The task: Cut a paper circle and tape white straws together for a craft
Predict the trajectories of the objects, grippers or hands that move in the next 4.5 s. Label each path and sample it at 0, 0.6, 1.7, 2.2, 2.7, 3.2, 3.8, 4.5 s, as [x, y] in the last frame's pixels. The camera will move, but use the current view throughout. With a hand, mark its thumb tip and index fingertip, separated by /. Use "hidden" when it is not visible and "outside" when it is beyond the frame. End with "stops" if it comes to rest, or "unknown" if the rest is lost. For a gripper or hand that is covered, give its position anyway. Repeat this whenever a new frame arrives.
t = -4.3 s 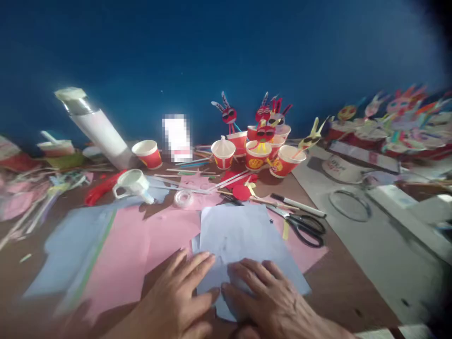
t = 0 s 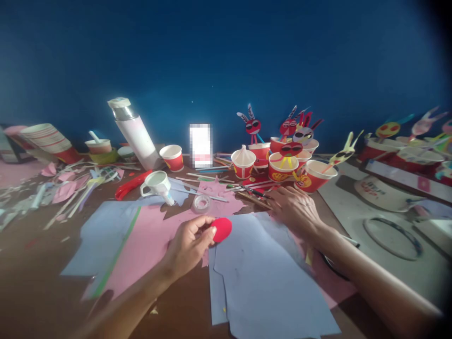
red paper circle: [221, 230] [195, 233] stops
clear tape roll: [201, 203] [201, 203] [216, 222] [254, 297] [248, 300] [246, 299] [250, 287] [243, 300]
black gel pen: [260, 196] hidden hidden [278, 198] stops
left hand: [215, 227]/[218, 227] [194, 217]/[197, 213] [218, 234]/[218, 210] [251, 322]/[268, 282] [242, 329]/[264, 282] [228, 275]/[240, 276] [225, 268]/[238, 271] [227, 272]/[241, 267]
right hand: [271, 199]/[268, 198] [274, 195]/[271, 197] [280, 206]/[276, 211] [278, 220]/[273, 222] [277, 226]/[273, 229] [271, 338]/[243, 275] [264, 305]/[249, 267] [255, 320]/[242, 282]

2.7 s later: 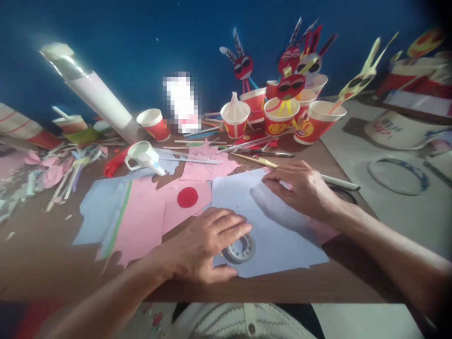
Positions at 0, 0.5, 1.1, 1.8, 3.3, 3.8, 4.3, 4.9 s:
clear tape roll: [240, 247] [238, 246] [241, 236] [236, 247] [236, 247] [235, 248] [235, 249] [232, 250]
left hand: [234, 269]/[254, 231] [220, 230]/[231, 229] [216, 224]/[230, 225] [219, 227]/[233, 221] [238, 262]/[242, 240] [235, 259]/[245, 243] [236, 263]/[244, 244] [239, 270]/[235, 250]
right hand: [269, 180]/[265, 183] [261, 273]/[235, 228] [255, 249]/[241, 221] [247, 260]/[235, 234] [244, 265]/[236, 229] [263, 221]/[252, 193] [298, 156]/[290, 157] [292, 160]/[286, 162]

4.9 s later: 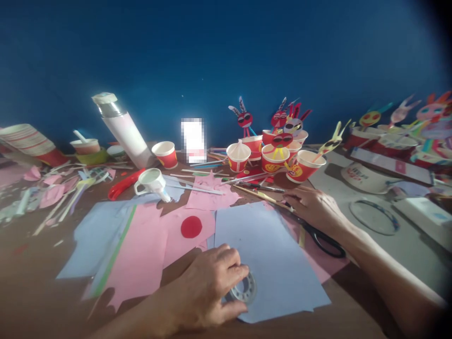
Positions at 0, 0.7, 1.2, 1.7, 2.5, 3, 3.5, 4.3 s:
black gel pen: [268, 188] [268, 188] [268, 188] [268, 188] [261, 216] [255, 240] [285, 210] [306, 207]
pen cap: hidden hidden hidden hidden hidden [229, 248] [221, 242] hidden
left hand: [247, 312]/[242, 287] [247, 311]/[245, 284] [245, 307]/[246, 283] [247, 313]/[244, 286] [251, 322]/[244, 284] [230, 246]/[221, 264] [205, 236]/[204, 261] outside
right hand: [289, 197]/[284, 198] [299, 197]/[293, 197] [300, 206]/[295, 204] [293, 202]/[287, 201] [264, 193]/[260, 193] [252, 246]/[251, 237] [283, 205]/[274, 199] [290, 213]/[273, 217]

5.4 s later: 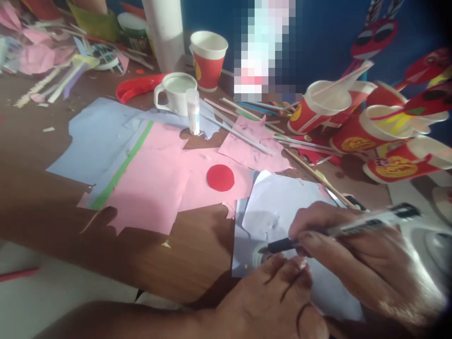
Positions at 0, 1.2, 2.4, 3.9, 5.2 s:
clear tape roll: [265, 257] [267, 260] [290, 264] [342, 312] [339, 307]
black gel pen: [339, 229] [287, 203] [303, 220] outside outside
pen cap: hidden outside [319, 318] [320, 283] [320, 283]
left hand: [316, 313]/[303, 311] [314, 315]/[303, 315] [306, 324]/[318, 335] [343, 307]/[326, 318] [344, 308]/[326, 318]
right hand: [303, 236]/[297, 246] [266, 212]/[275, 234] [315, 225]/[310, 242] outside outside

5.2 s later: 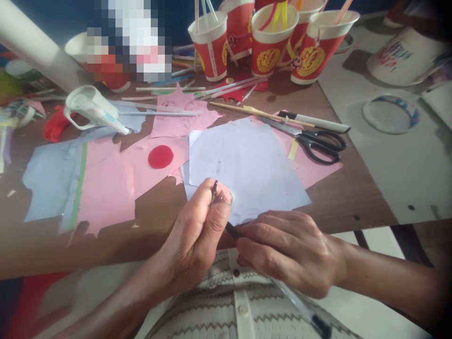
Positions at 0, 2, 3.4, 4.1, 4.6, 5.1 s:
clear tape roll: [228, 199] [222, 200] [208, 198] [214, 200] [219, 200] [220, 201]
black gel pen: [275, 280] hidden [246, 140] [296, 137] [254, 267] [243, 269]
pen cap: [215, 191] [252, 209] [234, 218] [218, 178] hidden hidden
left hand: [228, 197]/[230, 212] [242, 204]/[240, 218] [227, 227]/[234, 227] [219, 204]/[228, 177] [218, 206]/[228, 193] [219, 204]/[227, 193]

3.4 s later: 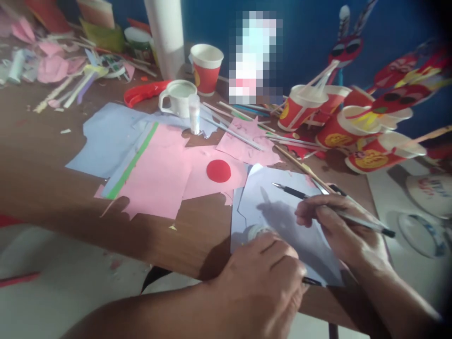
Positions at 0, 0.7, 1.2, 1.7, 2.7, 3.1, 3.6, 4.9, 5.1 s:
clear tape roll: [261, 235] [271, 242] [267, 241] [267, 243] [267, 243] [273, 186] [251, 159] [232, 157] [231, 157]
black gel pen: [332, 208] [410, 243] outside outside [383, 228] [405, 185] [364, 192] [337, 195] [340, 195]
pen cap: [310, 281] [285, 225] hidden hidden hidden hidden hidden hidden hidden
left hand: [302, 287]/[306, 289] [282, 252]/[292, 227] [270, 249]/[280, 239] [272, 248]/[278, 239] [271, 268]/[279, 237] [271, 189]/[269, 177] [252, 165]/[248, 147] [231, 149]/[225, 130] unknown
right hand: [315, 208]/[305, 205] [388, 229]/[353, 222] outside [311, 317]/outside unknown

